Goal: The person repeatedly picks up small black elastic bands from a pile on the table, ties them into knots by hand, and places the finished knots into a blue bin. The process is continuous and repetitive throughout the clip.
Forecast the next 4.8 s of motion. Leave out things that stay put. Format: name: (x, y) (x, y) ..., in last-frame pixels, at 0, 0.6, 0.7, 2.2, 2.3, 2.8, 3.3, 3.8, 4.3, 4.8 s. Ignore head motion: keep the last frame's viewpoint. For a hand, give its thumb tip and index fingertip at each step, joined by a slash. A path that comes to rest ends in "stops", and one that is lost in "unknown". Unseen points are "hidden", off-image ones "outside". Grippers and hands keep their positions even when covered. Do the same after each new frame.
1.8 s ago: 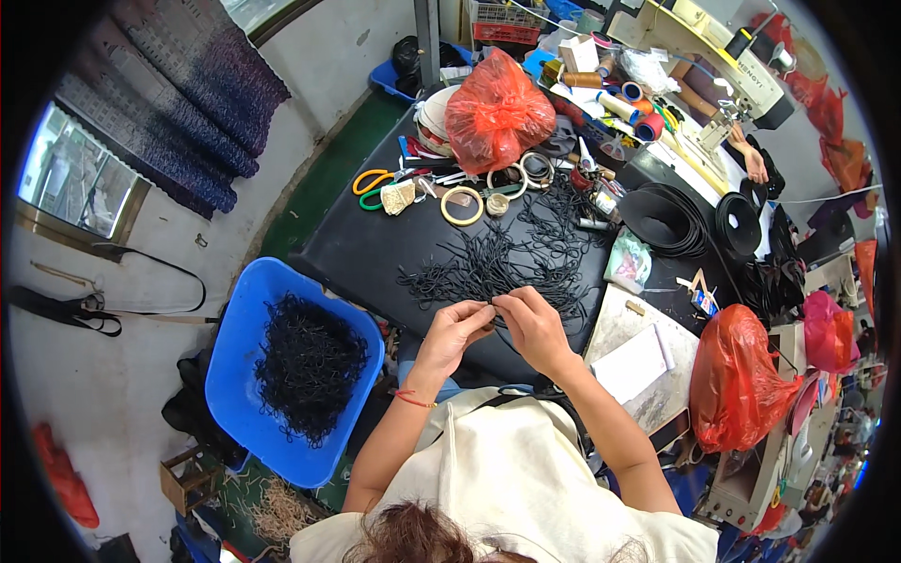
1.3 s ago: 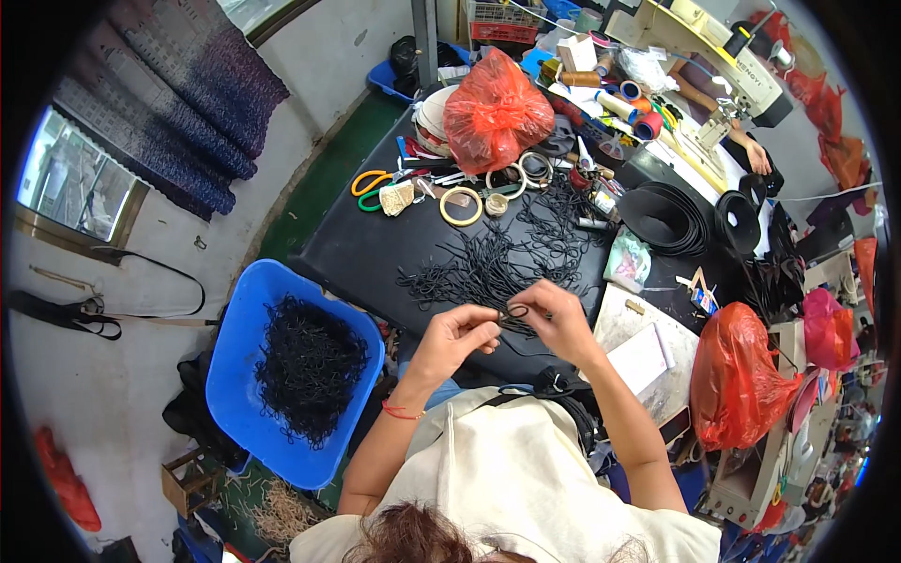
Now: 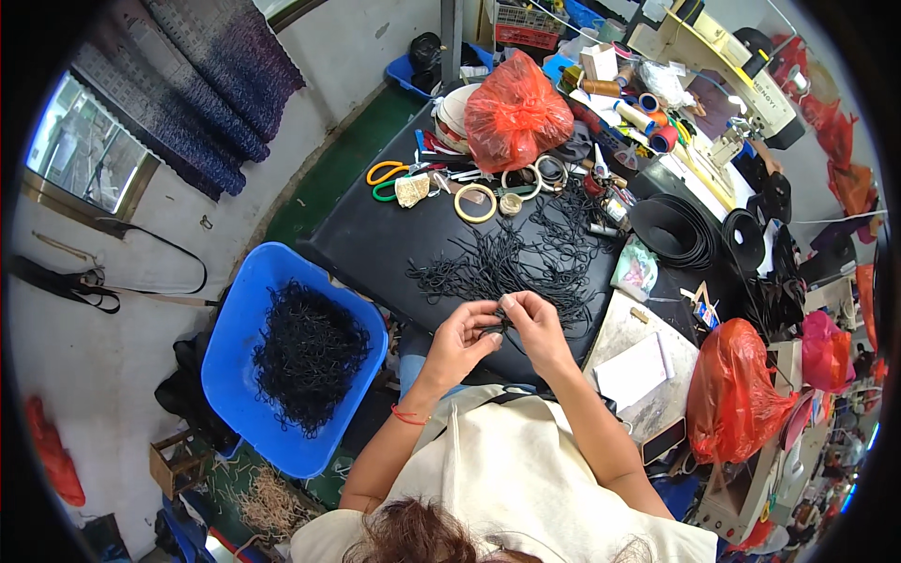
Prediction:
left hand: (500, 333)/(494, 305) (503, 334)/(504, 333) (503, 333)/(504, 333) (499, 318)/(499, 320) (498, 319)/(498, 322) (494, 325)/(498, 327) (498, 326)/(500, 317) (496, 307)/(507, 308) (495, 310)/(504, 309) (495, 308)/(499, 302)
right hand: (505, 298)/(501, 305) (511, 299)/(510, 311) (511, 299)/(508, 311) (514, 326)/(501, 313) (514, 327)/(501, 315) (507, 313)/(498, 320) (515, 292)/(515, 315) (505, 292)/(491, 292) (516, 278)/(499, 286) (511, 308)/(509, 307)

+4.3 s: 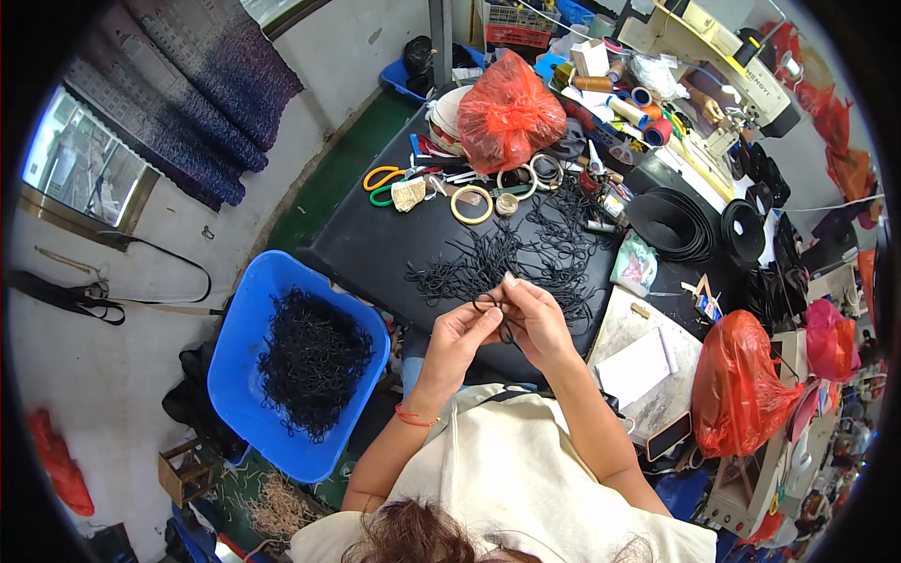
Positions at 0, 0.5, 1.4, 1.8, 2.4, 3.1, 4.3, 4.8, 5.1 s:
black elastic cord: hidden hidden hidden (511, 328) (531, 291) (504, 290) (501, 307) (497, 294) (494, 299)
left hand: (493, 310)/(502, 309) (493, 308)/(496, 302) (449, 281)/(431, 274) (488, 314)/(490, 296) (508, 310)/(511, 310) (498, 290)/(504, 289) (490, 309)/(488, 308) (489, 299)/(495, 288) (487, 297)/(489, 288)
right hand: (512, 278)/(497, 287) (509, 308)/(506, 307) (507, 340)/(515, 334) (512, 341)/(516, 334) (554, 271)/(559, 267) (511, 298)/(513, 289) (524, 304)/(520, 295) (504, 316)/(496, 310) (502, 302)/(503, 308)

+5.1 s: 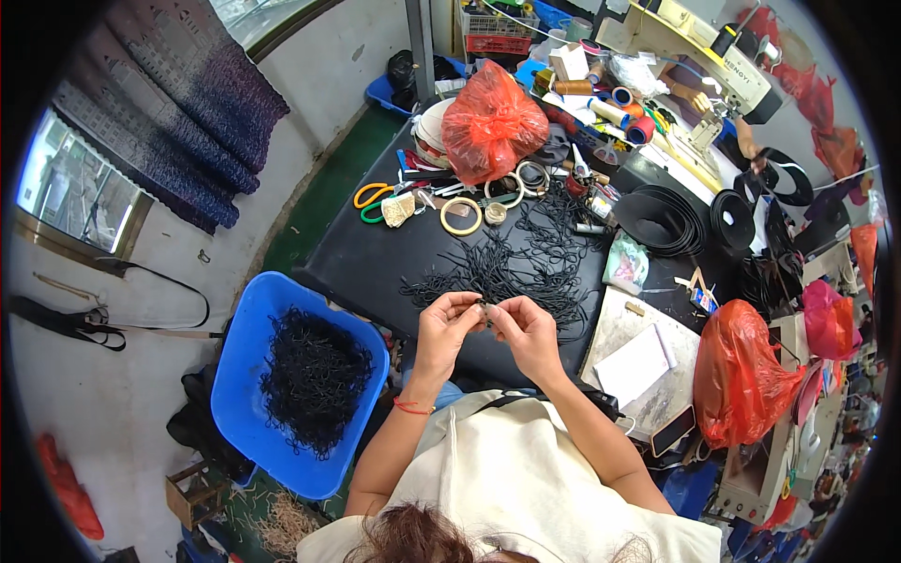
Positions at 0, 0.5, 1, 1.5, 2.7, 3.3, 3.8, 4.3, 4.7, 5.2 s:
black elastic cord: (484, 307) (481, 323) (491, 323) (499, 327) (491, 318) (485, 314) (490, 314) (498, 321) (491, 319) (480, 313)
left hand: (478, 306)/(479, 297) (485, 331)/(476, 301) (493, 331)/(494, 328) (493, 330)/(500, 333) (483, 316)/(493, 317) (480, 317)/(486, 315) (484, 320)/(489, 319) (493, 326)/(489, 322) (481, 330)/(484, 324) (472, 311)/(481, 308)
right hand: (492, 310)/(494, 315) (490, 310)/(489, 313) (496, 301)/(493, 314) (502, 293)/(501, 310) (506, 302)/(501, 300) (509, 294)/(497, 301) (501, 307)/(493, 316) (505, 304)/(506, 321) (523, 304)/(498, 316) (501, 323)/(496, 324)

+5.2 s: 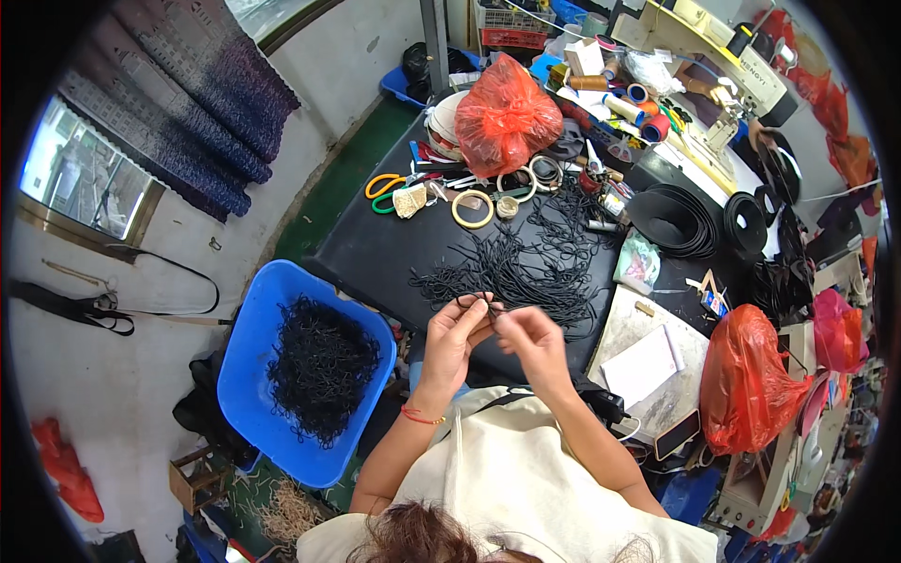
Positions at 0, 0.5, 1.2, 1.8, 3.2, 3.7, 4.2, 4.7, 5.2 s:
black elastic cord: (487, 307) (502, 327) (500, 318) (511, 330) hidden hidden hidden hidden hidden
black elastic cord: hidden hidden hidden hidden (523, 305) (500, 301) (492, 304) (495, 314) (489, 306)
left hand: (480, 305)/(489, 302) (501, 325)/(506, 326) (494, 320)/(495, 323) (504, 333)/(506, 332) (504, 312)/(506, 307) (495, 295)/(504, 295) (473, 291)/(479, 292) (486, 316)/(488, 313) (483, 306)/(488, 296)
right hand: (508, 318)/(503, 319) (512, 295)/(500, 312) (508, 323)/(504, 316) (521, 303)/(518, 320) (545, 294)/(547, 286) (515, 300)/(510, 289) (512, 307)/(509, 297) (515, 306)/(511, 299) (501, 321)/(493, 312)

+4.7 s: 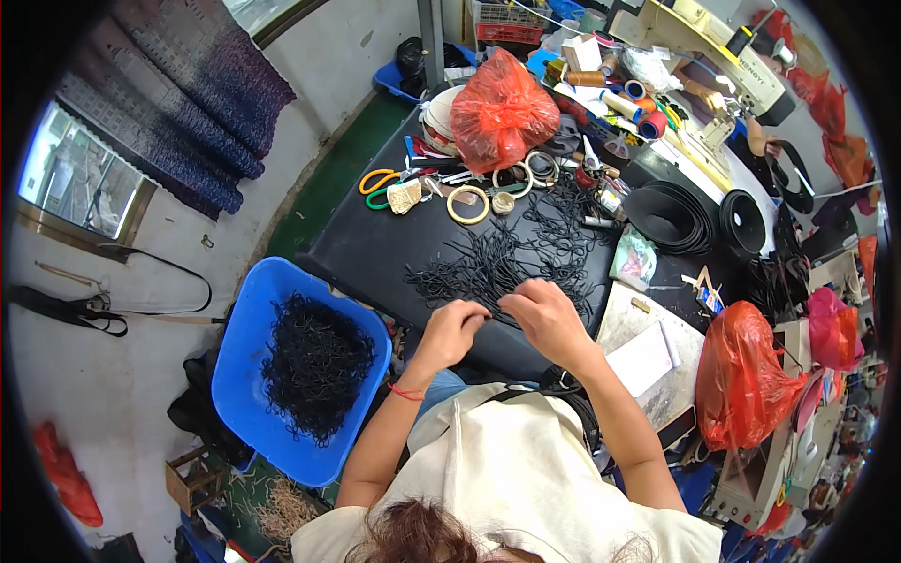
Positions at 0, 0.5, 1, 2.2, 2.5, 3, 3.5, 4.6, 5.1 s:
black elastic cord: (493, 312) (486, 304) (485, 306) (483, 314) (497, 328) (493, 328) (493, 332) (479, 323) (472, 302)
left hand: (483, 314)/(486, 311) (480, 304)/(486, 294) (478, 305)/(481, 295) (487, 324)/(482, 309) (495, 337)/(494, 328) (487, 335)/(485, 327) (498, 339)/(499, 338) (477, 321)/(483, 327) (475, 300)/(486, 294)
right hand: (513, 305)/(510, 298) (499, 319)/(490, 310) (489, 313)/(492, 315) (488, 310)/(489, 310) (496, 299)/(501, 309) (504, 303)/(496, 326) (504, 307)/(504, 324) (489, 324)/(490, 322) (499, 308)/(497, 305)

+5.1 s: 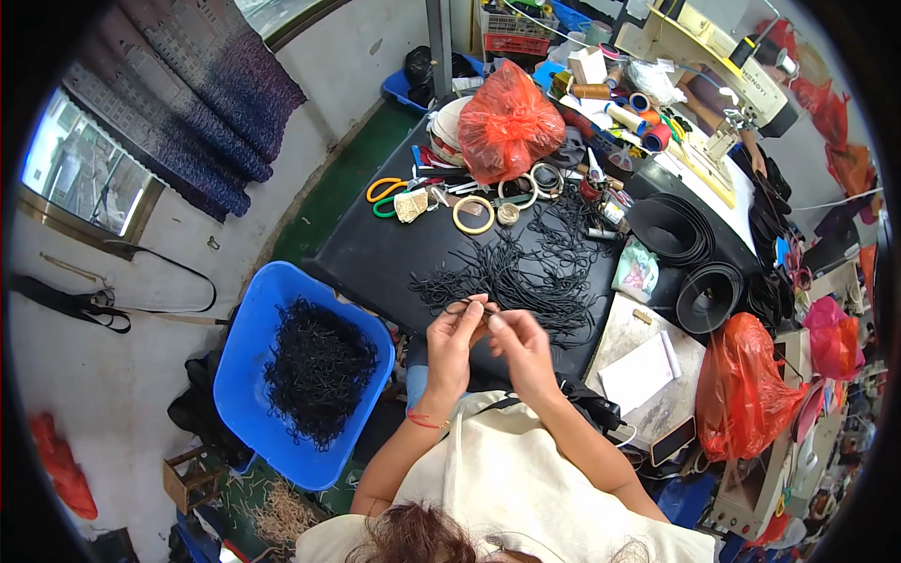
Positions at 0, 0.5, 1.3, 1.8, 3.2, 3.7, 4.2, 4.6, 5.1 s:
black elastic cord: (476, 310) (496, 327) (496, 315) (427, 289) hidden hidden hidden hidden hidden
black elastic cord: hidden hidden hidden hidden (515, 311) (498, 313) (501, 315) (500, 309) (490, 311)
small pile of knotted black cords: (439, 289) (439, 289) (439, 289) (439, 290) (412, 261) stops
left hand: (478, 308)/(489, 302) (494, 328)/(508, 333) (478, 311)/(485, 306) (438, 291)/(425, 282) (500, 306)/(508, 307) (476, 295)/(485, 296) (487, 312)/(492, 315) (491, 316)/(499, 306) (484, 313)/(490, 308)
right hand: (502, 317)/(500, 314) (506, 301)/(497, 315) (515, 310)/(506, 315) (507, 330)/(511, 324) (530, 290)/(532, 283) (515, 313)/(514, 300) (524, 314)/(521, 305) (510, 319)/(506, 312) (505, 325)/(496, 320)

